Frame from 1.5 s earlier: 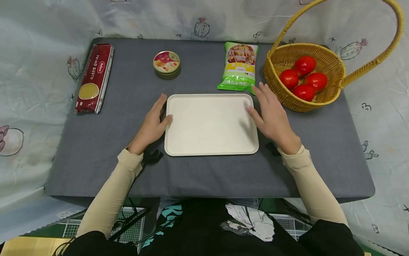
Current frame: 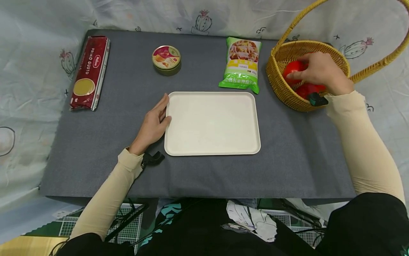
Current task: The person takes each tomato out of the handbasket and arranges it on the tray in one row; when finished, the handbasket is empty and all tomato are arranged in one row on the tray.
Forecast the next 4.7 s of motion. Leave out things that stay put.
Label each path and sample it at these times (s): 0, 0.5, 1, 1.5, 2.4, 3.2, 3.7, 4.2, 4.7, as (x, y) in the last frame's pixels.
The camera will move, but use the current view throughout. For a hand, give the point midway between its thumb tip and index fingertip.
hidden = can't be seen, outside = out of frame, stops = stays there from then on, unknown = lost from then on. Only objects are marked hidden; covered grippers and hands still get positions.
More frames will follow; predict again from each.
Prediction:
red tomato: (295, 72) (236, 99) (181, 121) stops
red tomato: (309, 64) (309, 64) (309, 64) (309, 64) (310, 63) (309, 61) (297, 55) (212, 115) (204, 120)
right hand: (293, 66) (230, 97) (176, 119) (176, 116) (309, 55) (308, 55) (292, 56) (209, 116) (201, 121)

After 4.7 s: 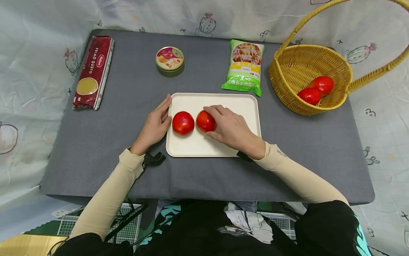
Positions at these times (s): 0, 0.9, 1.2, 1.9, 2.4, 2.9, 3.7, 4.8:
red tomato: (322, 85) (322, 85) (322, 85) (325, 75) (272, 85) (230, 121) stops
right hand: (203, 122) (318, 63) (320, 77) (321, 73) (266, 83) (222, 120) (270, 83) unknown

